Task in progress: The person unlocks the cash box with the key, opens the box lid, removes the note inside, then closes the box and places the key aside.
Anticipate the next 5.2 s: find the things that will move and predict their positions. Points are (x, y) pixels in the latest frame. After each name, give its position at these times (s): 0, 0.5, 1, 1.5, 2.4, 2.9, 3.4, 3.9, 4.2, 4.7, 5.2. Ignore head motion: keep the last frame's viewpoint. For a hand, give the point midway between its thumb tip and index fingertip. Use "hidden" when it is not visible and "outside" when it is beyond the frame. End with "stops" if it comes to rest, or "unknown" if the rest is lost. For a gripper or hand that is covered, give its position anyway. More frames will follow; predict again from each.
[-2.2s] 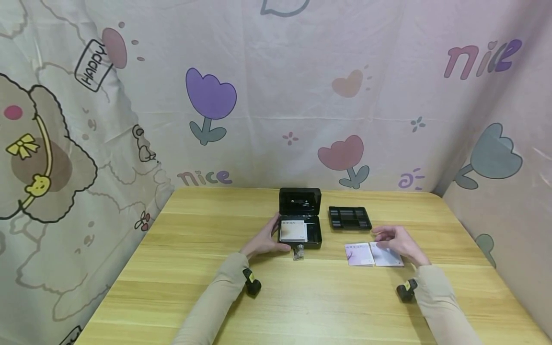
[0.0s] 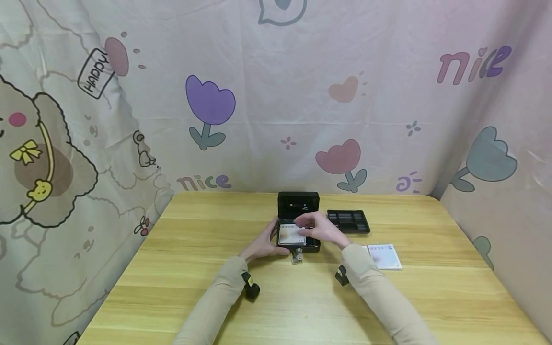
orange folded banknote: (292, 234) (292, 234) (291, 235) (290, 236) (291, 236) (291, 235) (294, 231) (295, 230) (298, 227) (334, 235) (393, 246)
right hand: (291, 229) (286, 231) (284, 233) (283, 237) (282, 235) (281, 233) (284, 229) (285, 229) (291, 223) (326, 232) (384, 241)

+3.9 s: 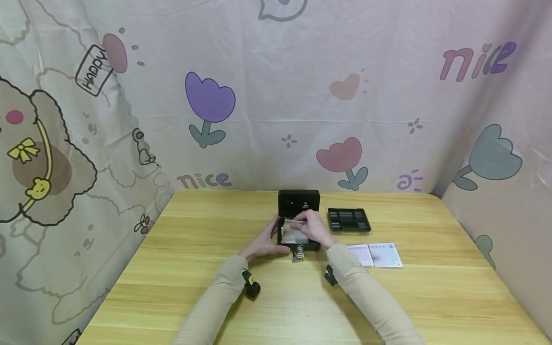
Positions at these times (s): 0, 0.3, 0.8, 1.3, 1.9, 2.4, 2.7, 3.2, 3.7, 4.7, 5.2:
orange folded banknote: (295, 229) (298, 226) (335, 234) (394, 245) (416, 249) (415, 253) stops
right hand: (285, 227) (291, 222) (327, 231) (385, 240) (409, 246) (408, 249) (405, 252) (404, 252) (383, 231) (306, 228) (292, 232)

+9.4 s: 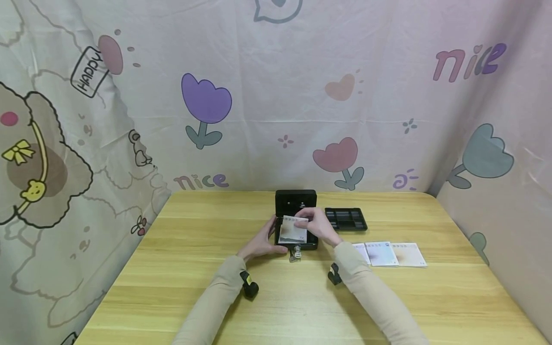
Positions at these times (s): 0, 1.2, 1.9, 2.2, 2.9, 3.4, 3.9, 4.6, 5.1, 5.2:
orange folded banknote: (294, 228) (343, 234) (397, 239) (412, 239) (431, 244) (438, 250) (433, 252) stops
right hand: (289, 223) (338, 226) (393, 231) (408, 231) (428, 236) (435, 242) (431, 244) (432, 246) (408, 226) (391, 222)

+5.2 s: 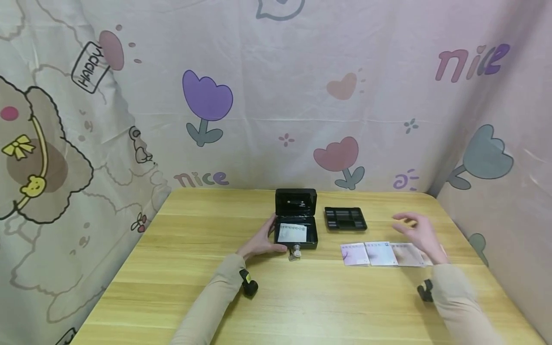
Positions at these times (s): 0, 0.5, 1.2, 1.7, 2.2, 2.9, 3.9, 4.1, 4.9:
pale green folded banknote: (292, 233) (292, 233) (292, 233) (291, 233) (291, 233) (293, 232) (295, 229) (298, 228) (329, 250)
right hand: (391, 222) (305, 226) (284, 229) (283, 231) (283, 230) (285, 228) (288, 221) (291, 218) (320, 238)

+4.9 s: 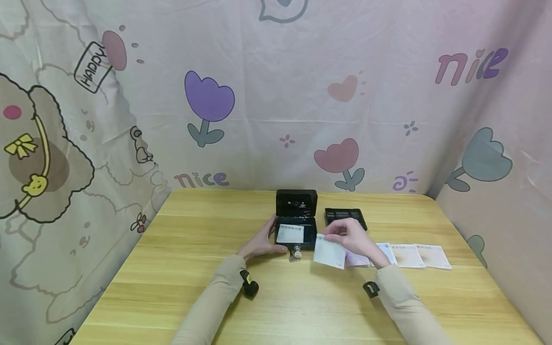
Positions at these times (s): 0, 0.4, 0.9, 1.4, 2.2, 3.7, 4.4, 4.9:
pale green folded banknote: (329, 251) (353, 270) (364, 282) stops
right hand: (321, 239) (341, 259) (353, 271) (354, 276) (349, 275) (347, 265) (333, 247) (312, 225)

